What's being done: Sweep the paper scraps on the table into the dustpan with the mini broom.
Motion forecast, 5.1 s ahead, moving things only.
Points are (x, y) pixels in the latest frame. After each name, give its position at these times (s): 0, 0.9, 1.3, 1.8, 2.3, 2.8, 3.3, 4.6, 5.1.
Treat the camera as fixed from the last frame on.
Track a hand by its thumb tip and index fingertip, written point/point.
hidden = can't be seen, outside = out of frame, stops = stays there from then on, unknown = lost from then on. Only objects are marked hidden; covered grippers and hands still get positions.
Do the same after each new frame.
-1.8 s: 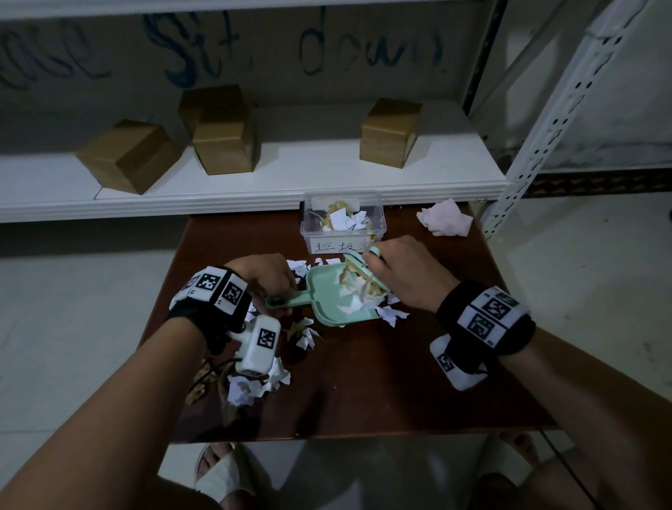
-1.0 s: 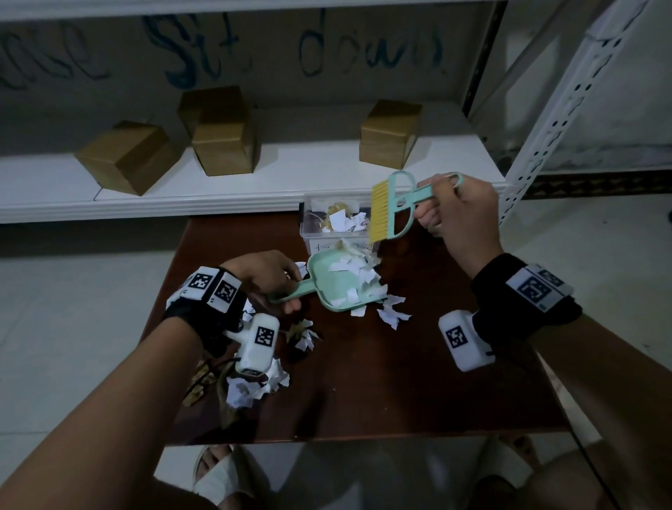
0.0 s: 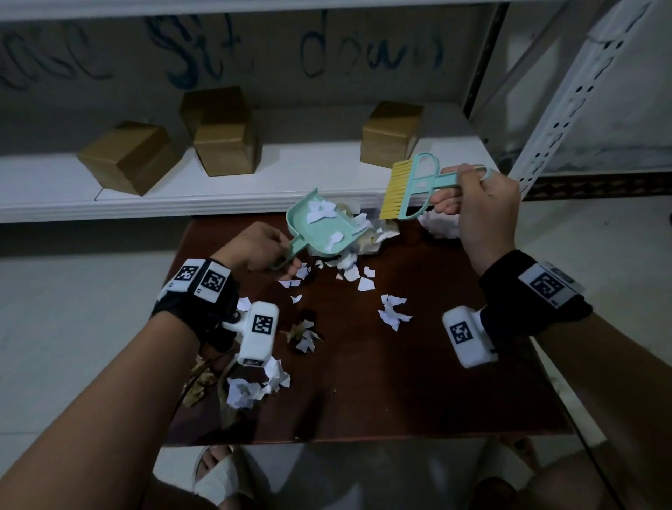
mint green dustpan: (320, 226) (342, 224) (341, 227) (329, 220) (319, 208) (316, 208) (319, 214) (279, 286) (292, 305)
mini broom with yellow bristles: (416, 186) (416, 186) (414, 189) (420, 210) (373, 247) (355, 272) (372, 293) (421, 297) (419, 305)
bunch of white paper scraps: (324, 216) (342, 215) (345, 215) hidden hidden hidden hidden hidden hidden
pile of white and tan paper scraps: (354, 272) (354, 272) (354, 272) (354, 272) (354, 272) (340, 285) (361, 315) (369, 324) (369, 324)
left hand: (283, 246)/(290, 252) (307, 215)/(314, 229) (306, 218)/(311, 231) (295, 214)/(304, 227) (276, 216)/(288, 225) (270, 220)/(283, 226) (272, 224)/(283, 231) (220, 282)/(229, 288) unknown
right hand: (465, 161)/(444, 178) (462, 168)/(443, 176) (460, 171)/(439, 177) (468, 160)/(448, 192) (387, 245)/(380, 243) (366, 273)/(365, 282) (378, 277)/(378, 289) (406, 263)/(417, 278) (399, 272)/(418, 281)

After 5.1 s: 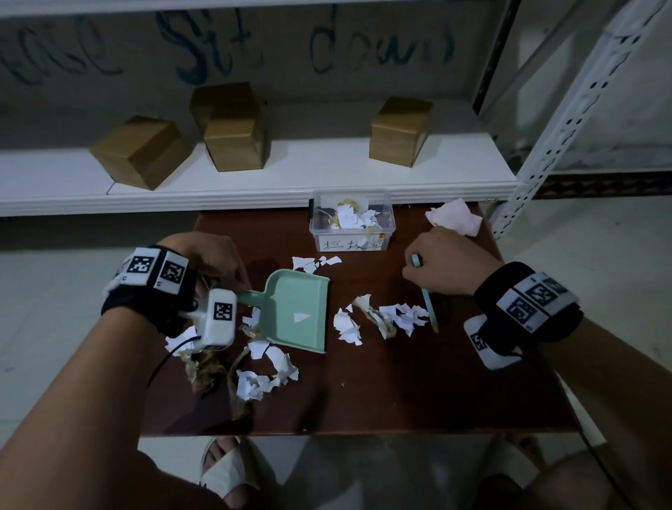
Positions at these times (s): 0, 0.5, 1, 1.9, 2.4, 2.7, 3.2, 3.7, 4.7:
mint green dustpan: (300, 299) (313, 317) (336, 309) (344, 273) (347, 258) (344, 239) (335, 216) (340, 222) (346, 216)
mini broom with yellow bristles: (427, 301) (406, 301) (373, 298) (388, 248) (391, 234) (411, 197) (416, 187) (420, 182) (414, 177)
pile of white and tan paper scraps: (377, 320) (368, 320) (344, 310) (351, 269) (352, 253) (350, 233) (338, 209) (342, 213) (355, 206)
right hand: (408, 267)/(427, 277) (384, 261)/(420, 273) (367, 257)/(388, 277) (407, 202)/(400, 229) (421, 192)/(408, 215) (456, 165)/(435, 184) (464, 161)/(442, 175) (469, 158)/(448, 172) (460, 159)/(442, 169)

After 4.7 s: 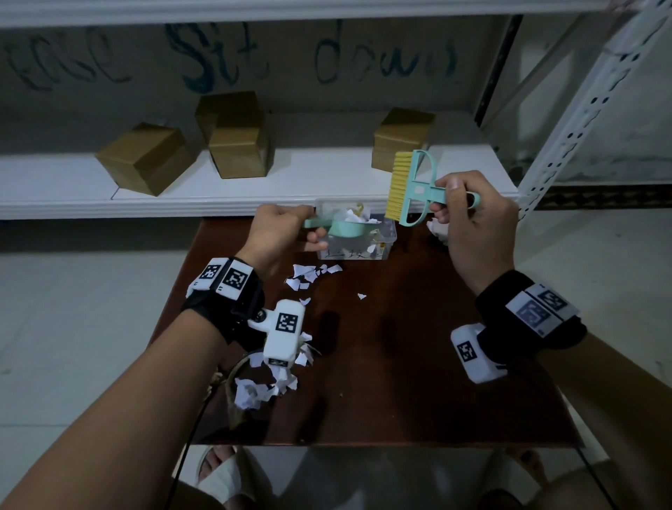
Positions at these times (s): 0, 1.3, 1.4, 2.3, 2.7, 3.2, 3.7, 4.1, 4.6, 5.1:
mint green dustpan: (348, 226) (335, 211) (332, 205) (285, 180) (259, 213) (279, 215) (322, 220) (326, 228) (314, 239) (314, 295)
mini broom with yellow bristles: (416, 189) (416, 198) (413, 212) (313, 283) (290, 341) (343, 323) (378, 289) (354, 307) (408, 277) (432, 264)
pile of white paper scraps with brown strips: (264, 387) (264, 387) (264, 387) (264, 387) (257, 383) (312, 356) (345, 337) (345, 337) (403, 310) (404, 306)
left hand: (313, 214)/(320, 229) (292, 196)/(296, 206) (290, 198)/(297, 203) (229, 199)/(249, 195) (195, 233)/(218, 228) (218, 235)/(239, 230) (268, 232)/(284, 231) (274, 234)/(291, 234) (259, 242)/(278, 245) (263, 280)/(277, 285)
right hand: (462, 173)/(444, 182) (464, 173)/(446, 188) (462, 175)/(443, 197) (340, 260)/(338, 267) (310, 303)/(314, 313) (357, 285)/(362, 297) (388, 247)/(392, 258) (364, 269)/(370, 280) (418, 231)/(424, 248) (441, 212)/(449, 234)

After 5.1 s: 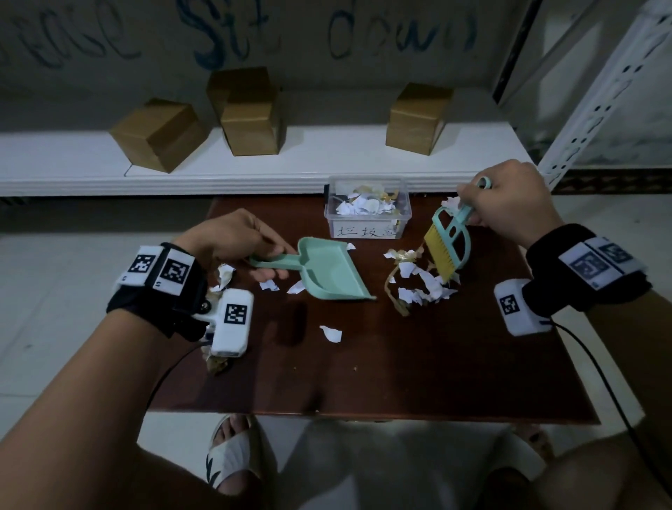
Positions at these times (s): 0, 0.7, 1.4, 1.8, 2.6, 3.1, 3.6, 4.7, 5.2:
mint green dustpan: (329, 269) (360, 282) (366, 284) (361, 283) (353, 280) (351, 279) (362, 282) (330, 284) (341, 281)
mini broom with yellow bristles: (449, 239) (438, 257) (400, 255) (407, 230) (414, 287) (405, 267) (406, 257) (418, 252) (388, 261)
pile of white paper scraps with brown strips: (420, 282) (421, 283) (399, 300) (396, 297) (383, 293) (373, 288) (376, 283) (351, 295) (377, 300)
left hand: (278, 253)/(292, 259) (319, 266)/(326, 275) (330, 296)/(333, 282) (319, 288)/(326, 285) (311, 286)/(317, 286) (309, 287)/(316, 285) (313, 297)/(322, 291) (280, 294)/(290, 290) (300, 288)/(304, 293)
right hand: (461, 185)/(469, 209) (426, 219)/(450, 239) (406, 216)/(421, 237) (430, 187)/(424, 210) (403, 239)/(418, 255) (409, 224)/(418, 243) (415, 202)/(424, 230) (403, 222)/(419, 241) (386, 225)/(414, 250)

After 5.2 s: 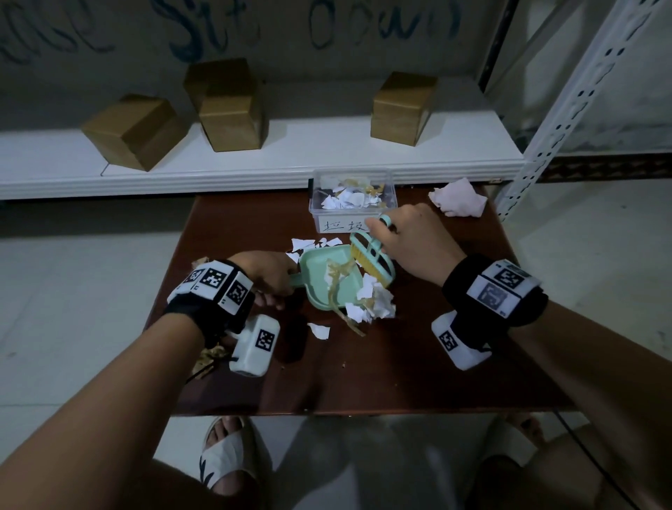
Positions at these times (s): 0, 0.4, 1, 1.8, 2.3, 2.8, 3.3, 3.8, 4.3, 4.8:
mint green dustpan: (328, 278) (333, 277) (332, 287) (345, 251) (338, 221) (340, 218) (330, 215) (333, 219) (331, 213) (325, 210)
mini broom with yellow bristles: (373, 256) (386, 229) (391, 281) (386, 194) (401, 137) (366, 167) (352, 190) (344, 199) (358, 170) (423, 147)
pile of white paper scraps with brown strips: (362, 295) (372, 297) (362, 298) (350, 238) (355, 211) (352, 215) (353, 197) (353, 190) stops
left hand: (286, 286)/(290, 290) (287, 285)/(294, 289) (279, 291)/(288, 296) (298, 278)/(306, 274) (297, 253)/(300, 252) (304, 240)/(306, 247) (306, 229)/(308, 238) (310, 228)/(309, 239) (304, 227)/(298, 243) (301, 217)/(290, 236)
right hand: (370, 219)/(399, 243) (399, 187)/(414, 220) (393, 230)/(409, 247) (422, 156)/(411, 172) (456, 124)/(441, 132) (425, 146)/(406, 157) (403, 164)/(386, 177) (387, 179)/(374, 181) (401, 164)/(392, 164) (462, 126)/(451, 140)

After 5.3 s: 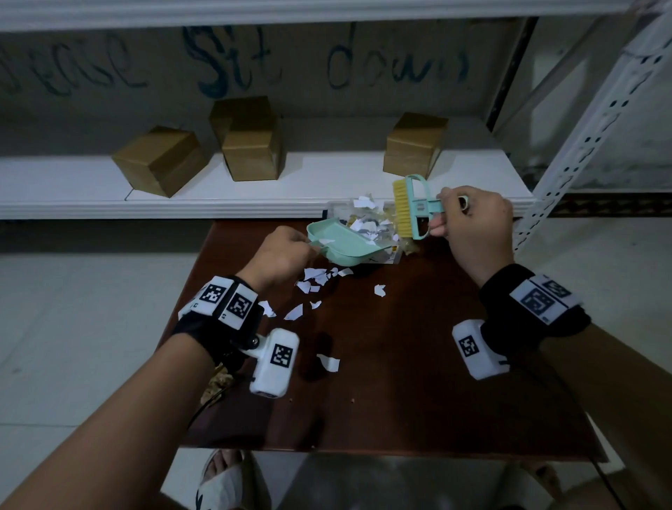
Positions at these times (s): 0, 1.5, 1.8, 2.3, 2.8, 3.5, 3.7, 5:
mint green dustpan: (343, 243) (343, 244) (344, 244) (349, 245) (347, 250) (342, 238) (342, 236) (295, 218)
mini broom with yellow bristles: (418, 207) (381, 214) (384, 195) (363, 212) (351, 216) (382, 217) (388, 200) (341, 265)
left hand: (319, 248)/(309, 265) (319, 251)/(311, 266) (321, 249)/(312, 265) (326, 249)/(315, 264) (321, 248)/(314, 263) (310, 246)/(307, 258) (309, 246)/(307, 257) (263, 215)/(259, 231)
right hand: (449, 185)/(436, 198) (415, 207)/(406, 213) (433, 184)/(416, 190) (400, 216)/(392, 211) (394, 214)/(383, 212) (428, 192)/(417, 202) (425, 196)/(419, 192) (359, 271)/(353, 258)

